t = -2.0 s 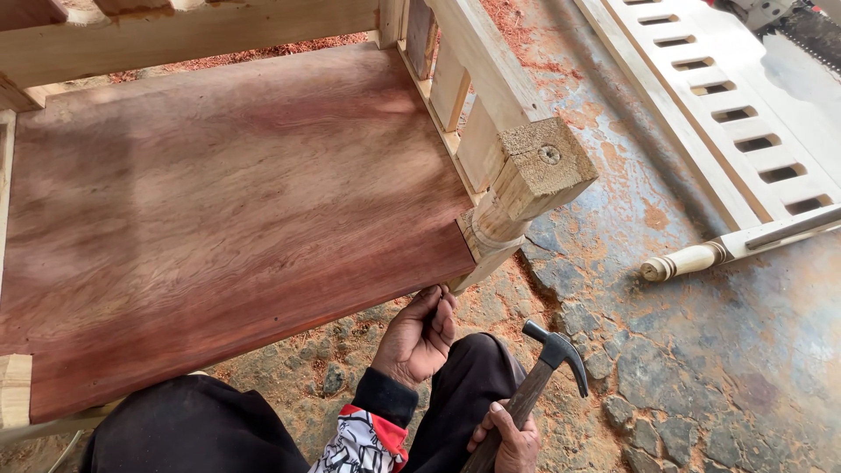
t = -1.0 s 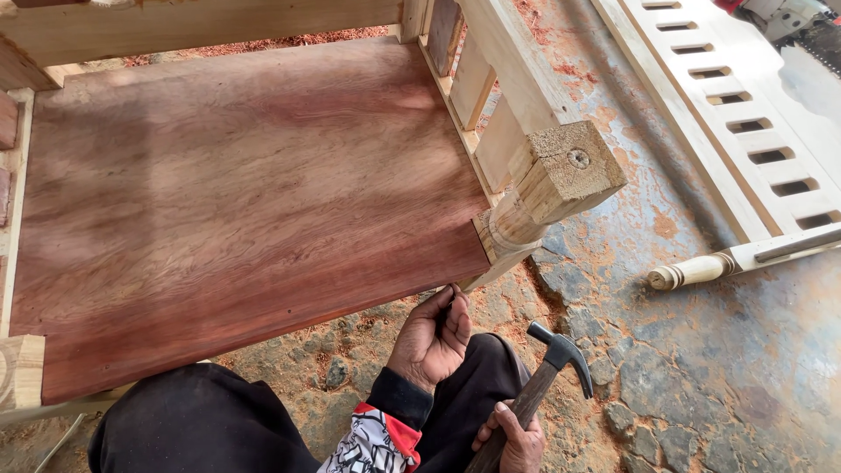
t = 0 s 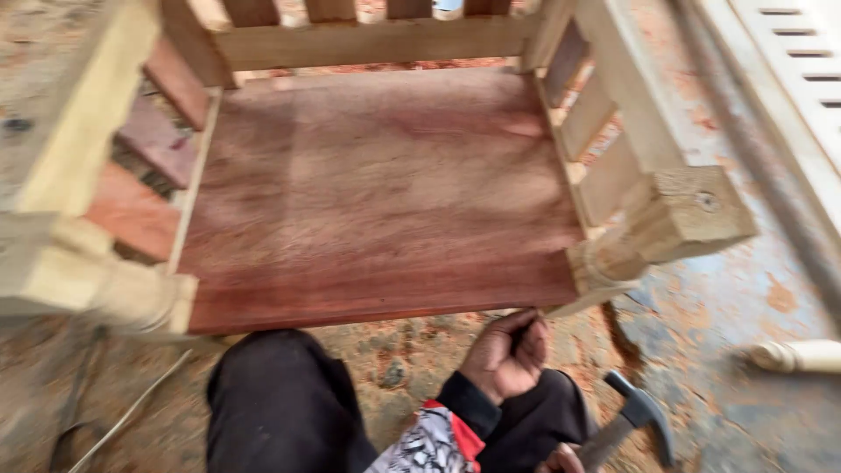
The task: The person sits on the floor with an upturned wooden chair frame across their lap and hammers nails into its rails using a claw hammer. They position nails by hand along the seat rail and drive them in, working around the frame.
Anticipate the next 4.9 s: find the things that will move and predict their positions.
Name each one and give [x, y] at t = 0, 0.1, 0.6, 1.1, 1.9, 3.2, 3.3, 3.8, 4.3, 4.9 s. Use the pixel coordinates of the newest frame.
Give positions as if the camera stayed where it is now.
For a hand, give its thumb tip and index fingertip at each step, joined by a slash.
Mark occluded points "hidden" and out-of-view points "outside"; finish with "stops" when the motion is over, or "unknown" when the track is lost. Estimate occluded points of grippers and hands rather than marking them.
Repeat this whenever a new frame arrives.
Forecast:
claw hammer: [615, 430] [604, 429] [608, 432] [616, 430] [666, 379] [538, 258] [536, 261] [527, 258] [597, 309] outside
small steel nail: [526, 312] [526, 312] [525, 312] [530, 313] [542, 316] [546, 329] [543, 326] hidden hidden [532, 292]
left hand: [527, 310]/[533, 315] [522, 312]/[529, 317] [524, 311]/[533, 311] [527, 312]/[536, 312] [534, 317]/[541, 320] [522, 337]/[520, 329] [528, 339]/[534, 330] [535, 327]/[542, 311] [539, 297]/[527, 295] [534, 293]/[524, 287]
right hand: [545, 435]/[542, 447] [557, 447]/[555, 453] [559, 447]/[563, 450] [562, 447]/[566, 450] [607, 384]/[614, 385] [533, 296]/[567, 291] [533, 297]/[566, 292] [534, 299]/[563, 298] [563, 337]/[583, 330] outside

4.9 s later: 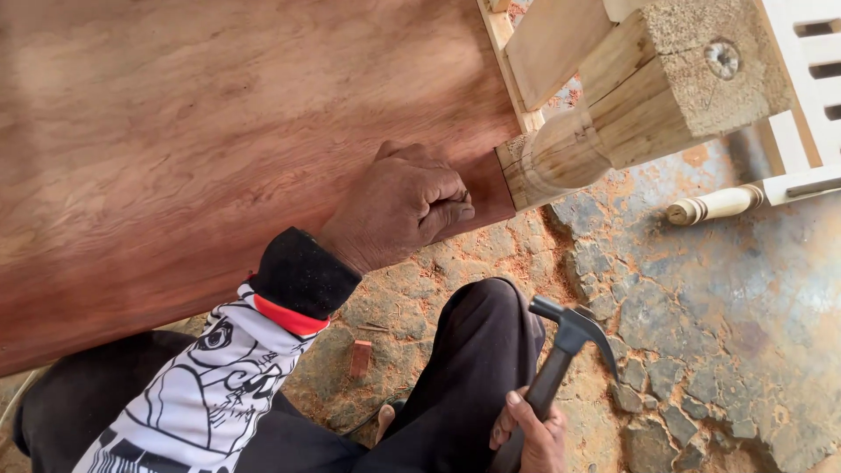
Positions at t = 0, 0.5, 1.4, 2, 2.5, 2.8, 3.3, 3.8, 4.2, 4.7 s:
claw hammer: [555, 365] [541, 345] [573, 357] [559, 248] [570, 253] [558, 254] [618, 262] [604, 251] outside [560, 236]
left hand: [471, 216]/[457, 207] [469, 208]/[452, 203] [476, 216]/[458, 207] [475, 225]/[454, 217] [469, 224]/[452, 219] [471, 223]/[457, 218] [484, 315]/[471, 309] [478, 227]/[457, 206] [479, 224]/[461, 210] [479, 228]/[473, 217]
right hand: [514, 393]/[516, 402] [502, 375]/[507, 388] [549, 402]/[549, 376] [577, 337]/[583, 272] [582, 339]/[594, 277] [625, 333]/[645, 269] [621, 359]/[657, 292] [629, 345]/[669, 274] [572, 337]/[587, 266] [568, 328]/[579, 263]

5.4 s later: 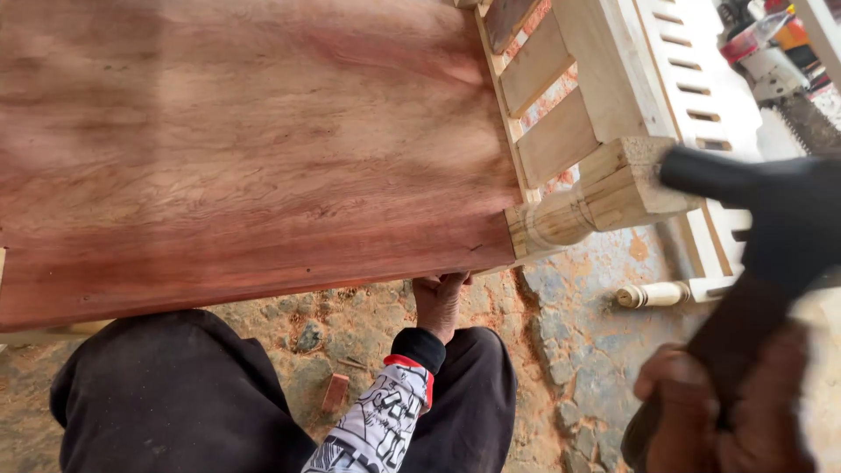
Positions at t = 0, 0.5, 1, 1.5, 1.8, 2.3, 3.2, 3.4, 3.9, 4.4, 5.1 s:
claw hammer: [762, 282] [684, 255] [554, 276] [530, 291] [638, 285] [581, 272] [524, 286] [598, 267] [639, 272] [523, 281] [586, 265]
left hand: [468, 264]/[462, 267] [468, 268]/[462, 264] [430, 276]/[486, 265] [421, 275]/[473, 265] [428, 271]/[478, 259] [423, 267]/[472, 256] [419, 271]/[467, 261] [417, 271]/[467, 264] [418, 271]/[466, 261] [422, 275]/[471, 266] [421, 276]/[474, 265]
right hand: [526, 345]/[541, 296] [662, 352]/[733, 308] [563, 355]/[593, 302] [549, 352]/[571, 305] [592, 363]/[638, 307] [592, 351]/[647, 299] [545, 346]/[575, 301] [582, 361]/[616, 307] [593, 355]/[630, 307] [552, 346]/[580, 293] [588, 347]/[614, 294]

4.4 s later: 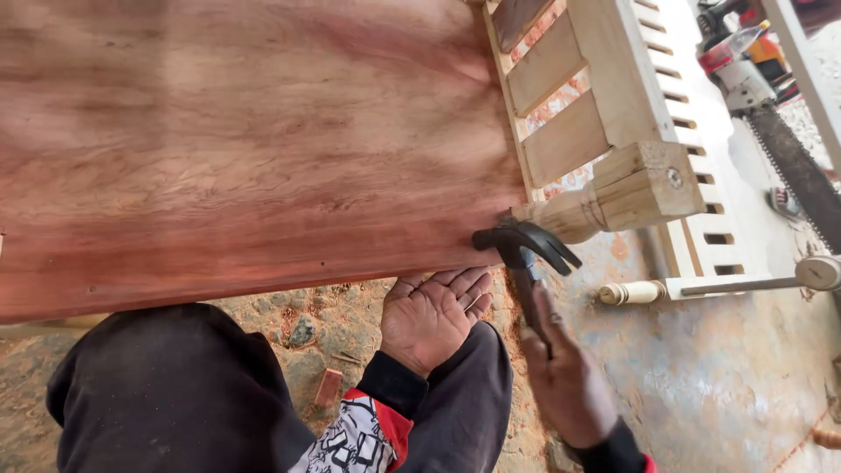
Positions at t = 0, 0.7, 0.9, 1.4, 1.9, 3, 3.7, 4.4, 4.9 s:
claw hammer: [520, 273] [583, 258] [626, 244] [527, 272] [528, 280] [473, 374] [470, 353] [483, 363] [509, 352]
long steel nail: [473, 302] [473, 305] [473, 303] [469, 307] [463, 308] hidden [406, 342] [470, 240] [456, 226]
left hand: [420, 266]/[469, 258] [419, 266]/[471, 256] [420, 265]/[472, 257] [416, 269]/[467, 260] [412, 270]/[461, 264] [342, 354]/[345, 347] [401, 345]/[402, 340] [460, 234]/[449, 231] [445, 218]/[436, 219]
right hand: [547, 336]/[575, 285] [583, 336]/[608, 286] [587, 326]/[622, 269] [536, 344]/[543, 294] [535, 344]/[546, 297] [447, 405]/[451, 415] [446, 377]/[449, 389] [448, 397]/[454, 395] unknown

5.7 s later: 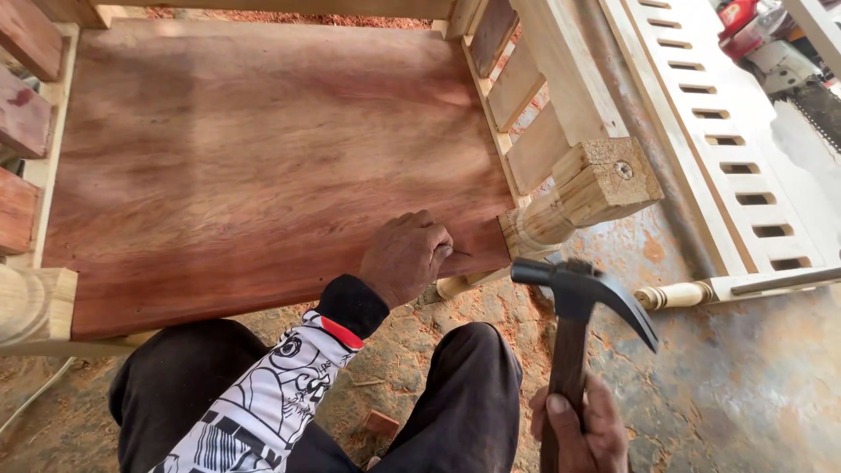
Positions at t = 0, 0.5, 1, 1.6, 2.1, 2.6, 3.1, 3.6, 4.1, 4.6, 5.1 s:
claw hammer: [572, 331] [537, 288] [532, 284] [517, 279] [518, 279] [546, 273] [530, 301] [447, 305] [410, 295] [377, 292] [395, 282]
long steel nail: [460, 252] [462, 254] [462, 252] [458, 252] [456, 253] [458, 249] [366, 259] [308, 278] [307, 279] stops
left hand: [451, 249]/[445, 249] [453, 249]/[447, 252] [453, 249]/[445, 251] [451, 251]/[447, 253] [450, 252]/[446, 254] [448, 250]/[442, 252] [353, 257]/[347, 255] [291, 278]/[285, 278] [293, 282]/[288, 282] stops
right hand: [554, 397]/[559, 368] [540, 362]/[564, 316] [541, 358]/[559, 308] [531, 350]/[543, 303] [535, 352]/[546, 304] [556, 360]/[573, 311] [536, 389]/[557, 335] [468, 384]/[478, 324] [438, 368]/[440, 308] [411, 360]/[410, 307] [427, 359]/[427, 305]

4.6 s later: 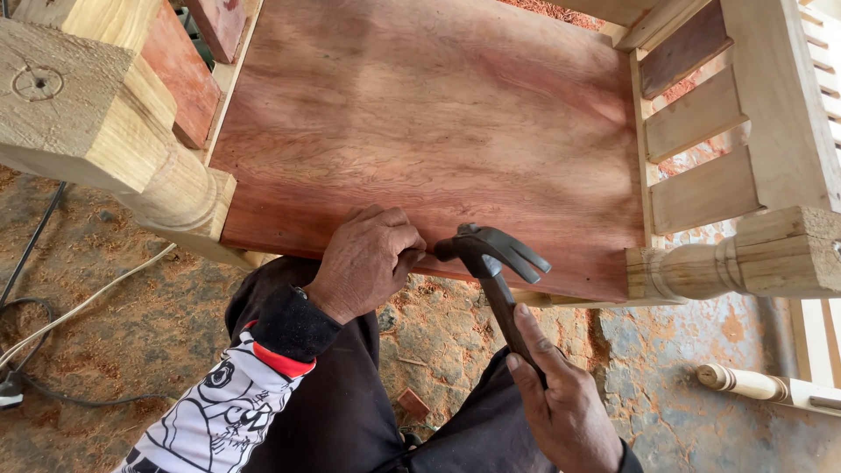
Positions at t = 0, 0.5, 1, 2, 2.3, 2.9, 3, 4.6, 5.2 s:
claw hammer: [495, 286] [521, 283] [529, 287] [384, 276] [357, 275] [323, 263] [294, 274] hidden [630, 370]
long steel nail: [428, 252] [435, 256] [380, 258] [258, 261] [255, 261] [255, 260] [250, 265] hidden [573, 280]
left hand: [419, 255]/[414, 253] [422, 254]/[415, 253] [417, 251]/[411, 250] [242, 269]/[241, 269] [241, 270]/[240, 268] [243, 272]/[240, 274] [244, 273]/[241, 275] [481, 312]/[486, 290] [566, 269]/[556, 265]
right hand: [514, 363]/[524, 311] [534, 368]/[551, 316] [523, 391]/[535, 339] [414, 358]/[420, 294] [391, 355]/[391, 290] [362, 339]/[363, 271] [339, 349]/[325, 279] unknown

